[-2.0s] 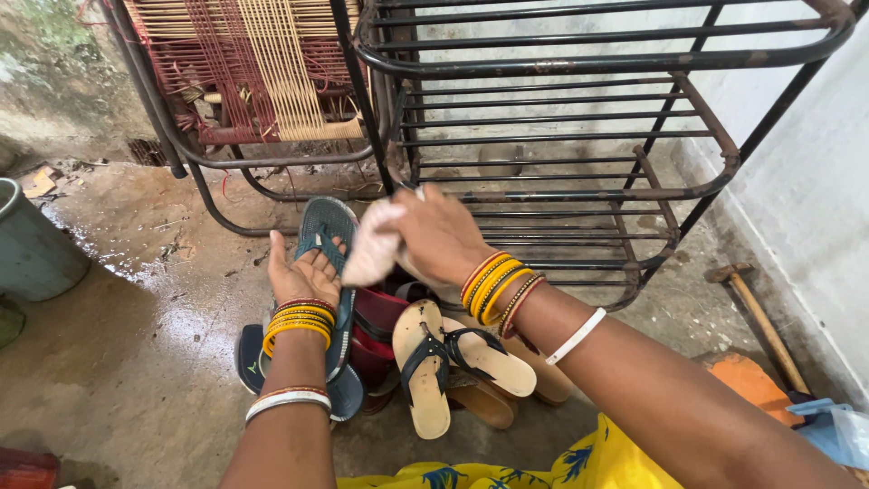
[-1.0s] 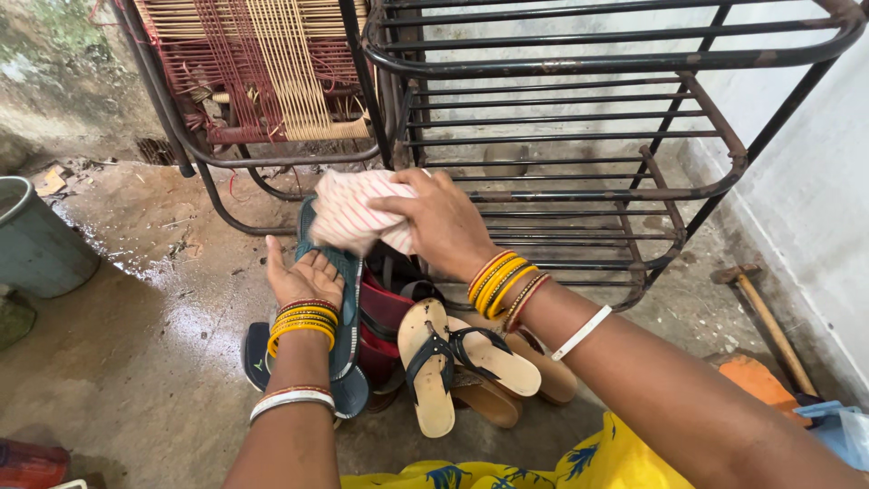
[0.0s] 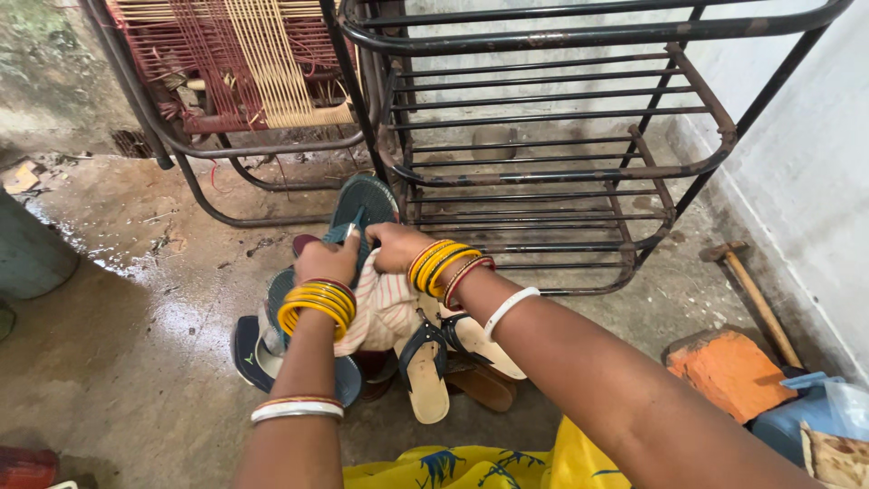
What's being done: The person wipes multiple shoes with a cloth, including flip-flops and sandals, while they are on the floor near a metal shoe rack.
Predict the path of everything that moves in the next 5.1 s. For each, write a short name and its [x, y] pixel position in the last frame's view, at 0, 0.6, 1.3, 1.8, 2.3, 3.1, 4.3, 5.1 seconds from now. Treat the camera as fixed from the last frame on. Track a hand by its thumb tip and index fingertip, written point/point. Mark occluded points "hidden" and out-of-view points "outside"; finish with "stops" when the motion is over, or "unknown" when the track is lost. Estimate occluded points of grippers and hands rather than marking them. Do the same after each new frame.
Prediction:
dark teal flip-flop: [356, 244] [312, 281] [318, 278] [315, 271] [317, 270] [326, 283] [321, 281] [326, 307]
pale pink striped cloth: [383, 307] [348, 222] [372, 284] [415, 302] [437, 301] [346, 218] [341, 194] [382, 209]
left hand: [355, 226]/[352, 265] [292, 242]/[301, 250] [240, 230]/[308, 253] [238, 225]/[302, 239] [249, 219]/[305, 238] [299, 240]/[312, 251] [297, 243]/[311, 246] [327, 262]/[319, 267]
right hand: [375, 268]/[369, 253] [378, 209]/[357, 191] [413, 269]/[384, 280] [432, 265]/[403, 270] [433, 269]/[411, 273] [376, 221]/[349, 200] [368, 210]/[356, 181] [406, 225]/[378, 213]

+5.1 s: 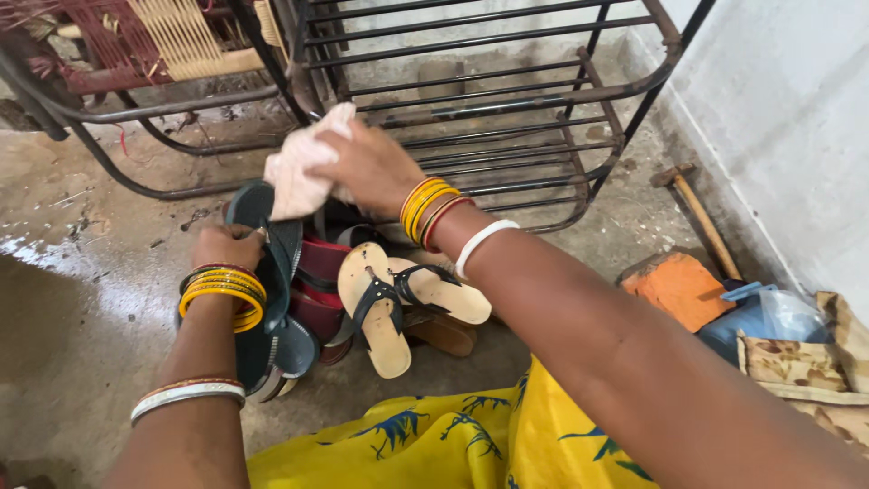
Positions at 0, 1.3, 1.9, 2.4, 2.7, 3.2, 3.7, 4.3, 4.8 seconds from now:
dark teal flip-flop: [269, 278] [259, 237] [289, 233] [319, 252] [306, 216] [307, 162] [312, 137] [250, 172] [217, 193]
pale pink striped cloth: [307, 166] [351, 201] [317, 182] [341, 192] [320, 83] outside [399, 123] [425, 109] outside
left hand: [263, 230]/[255, 237] [228, 204]/[236, 202] [260, 198]/[268, 199] [286, 208]/[294, 210] [261, 166]/[272, 167] [231, 77]/[241, 85] [239, 53]/[256, 72] [192, 64]/[201, 79] [185, 90]/[191, 111]
right hand: [337, 182]/[303, 171] [362, 202]/[335, 205] [363, 179]/[320, 168] [389, 157]/[346, 152] [411, 72]/[351, 46] outside [483, 47]/[403, 85] [401, 24]/[366, 46] outside

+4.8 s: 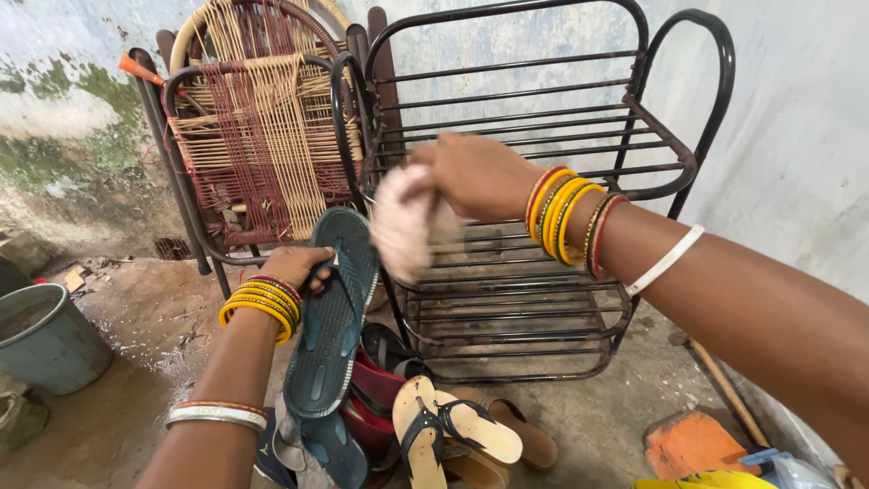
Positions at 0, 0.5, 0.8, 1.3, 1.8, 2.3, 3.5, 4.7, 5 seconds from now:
dark teal flip-flop: [331, 312] [340, 317] [343, 316] [353, 300] [355, 304] [353, 307] [346, 320] [428, 319] [451, 322]
pale pink striped cloth: [407, 221] [373, 204] [455, 276] [430, 292] [404, 272] [400, 260] [442, 289] [494, 276] [496, 241]
left hand: [330, 250]/[329, 262] [335, 252]/[336, 265] [298, 235]/[329, 264] [293, 231]/[328, 267] [296, 233]/[327, 268] [317, 248]/[336, 261] [318, 271]/[328, 272] [414, 279]/[423, 278] [431, 281]/[438, 284]
right hand: [444, 205]/[403, 201] [425, 198]/[383, 190] [443, 244]/[426, 247] [431, 248]/[410, 252] [430, 260]/[404, 247] [429, 242]/[406, 239] [426, 257]/[410, 253] [530, 263]/[497, 256] [544, 255]/[514, 235]

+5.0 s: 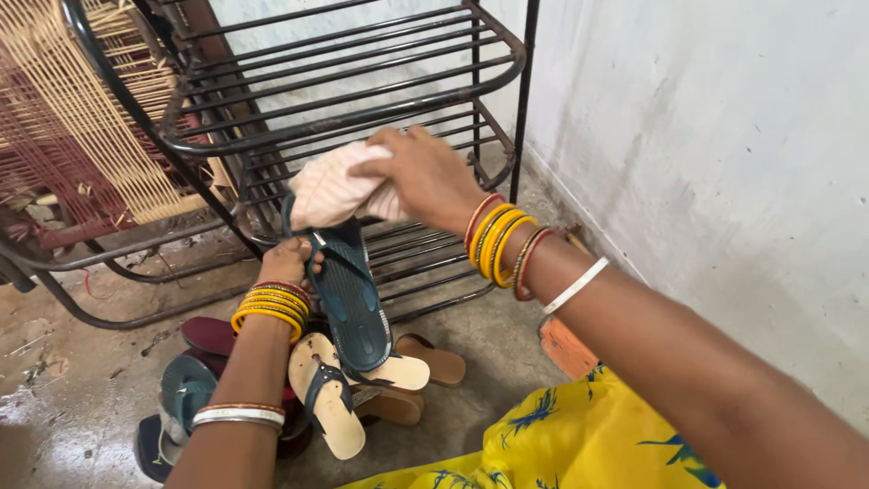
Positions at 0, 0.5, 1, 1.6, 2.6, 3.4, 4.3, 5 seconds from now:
dark teal flip-flop: [344, 280] [357, 283] [369, 281] [352, 264] [279, 288] [235, 324] [247, 331] [243, 335]
pale pink striped cloth: [339, 185] [355, 213] [377, 232] [437, 284] [343, 258] [221, 293] [262, 315] [229, 253]
left hand: [310, 244]/[320, 244] [325, 252]/[333, 248] [338, 252]/[344, 248] [324, 236]/[332, 229] [249, 247]/[259, 253] [200, 297]/[206, 294] [141, 300]/[216, 292] [210, 304]/[209, 294]
right hand: [395, 189]/[358, 175] [395, 220]/[370, 208] [421, 236]/[392, 223] [425, 250]/[412, 255] [358, 241]/[342, 237] [260, 281]/[221, 267] [291, 293]/[264, 291] [277, 241]/[244, 226]

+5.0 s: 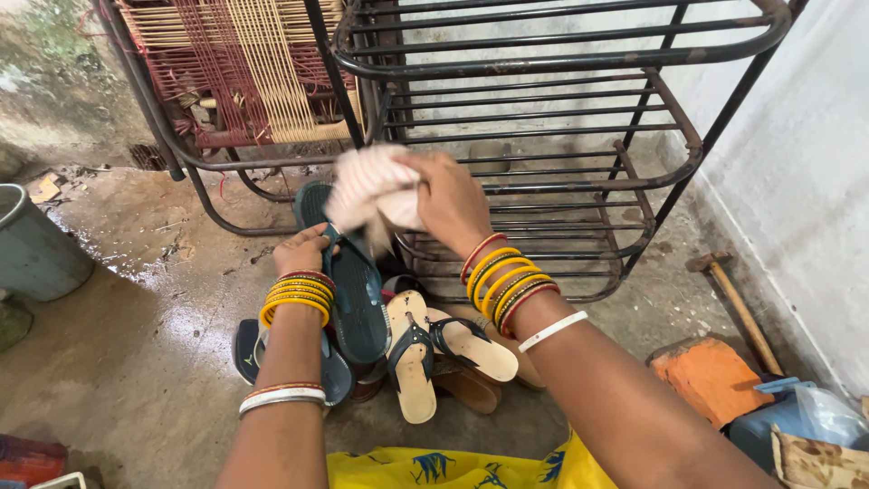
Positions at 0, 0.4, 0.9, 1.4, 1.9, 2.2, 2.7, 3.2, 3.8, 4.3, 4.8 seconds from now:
dark teal flip-flop: [348, 274] [332, 269] [321, 275] [323, 261] [331, 274] [333, 274] [330, 266] [332, 272] [335, 271] [338, 265] [340, 280]
pale pink striped cloth: [373, 190] [377, 203] [354, 199] [346, 218] [363, 187] [371, 187] [359, 166] [348, 189] [407, 285] [416, 267] [428, 266]
left hand: [326, 236]/[326, 225] [310, 244]/[294, 226] [269, 214]/[292, 219] [263, 208]/[295, 215] [310, 238]/[318, 226] [317, 239]/[325, 228] [306, 238]/[311, 225] [307, 242]/[308, 225] [308, 243]/[311, 228] [313, 236]/[314, 220] [321, 244]/[324, 229]
right hand: [422, 190]/[394, 166] [425, 197]/[397, 184] [413, 197]/[377, 186] [397, 211]/[361, 205] [408, 201]/[383, 183] [420, 184]/[392, 167] [420, 176]/[385, 152] [413, 191]/[379, 178] [438, 253]/[401, 254] [436, 238]/[409, 235] [430, 232]/[410, 231]

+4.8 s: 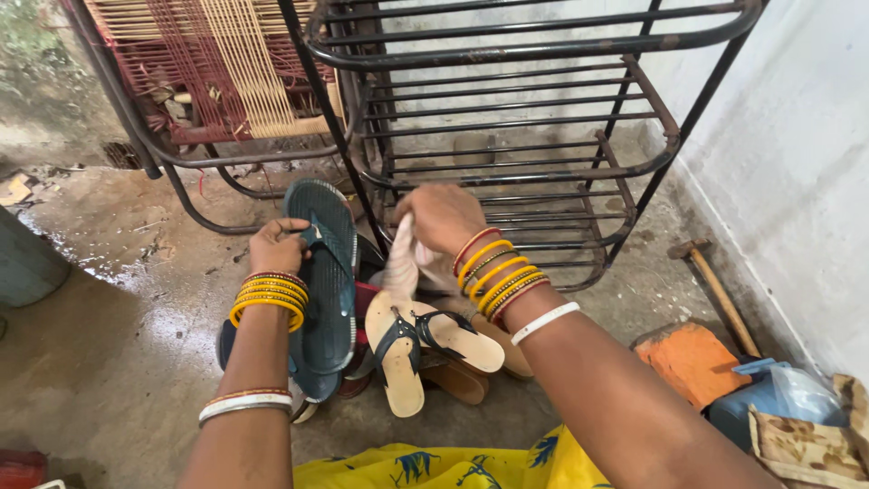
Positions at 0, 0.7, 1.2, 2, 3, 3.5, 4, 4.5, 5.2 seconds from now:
dark teal flip-flop: [323, 277] [329, 271] [327, 264] [319, 256] [326, 290] [329, 279] [303, 257] [312, 258] [329, 250]
pale pink striped cloth: [410, 261] [336, 182] [324, 200] [350, 188] [337, 145] [363, 196] [366, 271] [381, 280] [357, 184]
left hand: [303, 241]/[305, 226] [285, 214]/[298, 216] [264, 206]/[290, 215] [300, 235]/[292, 215] [309, 240]/[295, 227] [313, 238]/[292, 226] [268, 207]/[262, 214] [252, 204]/[263, 215] [304, 210]/[286, 203]
right hand: [411, 226]/[392, 226] [397, 183]/[363, 159] [388, 187]/[349, 168] [404, 187]/[375, 176] [390, 179]/[352, 162] [401, 219]/[393, 200] [404, 244]/[372, 251] [409, 253]/[377, 256] [403, 187]/[371, 169]

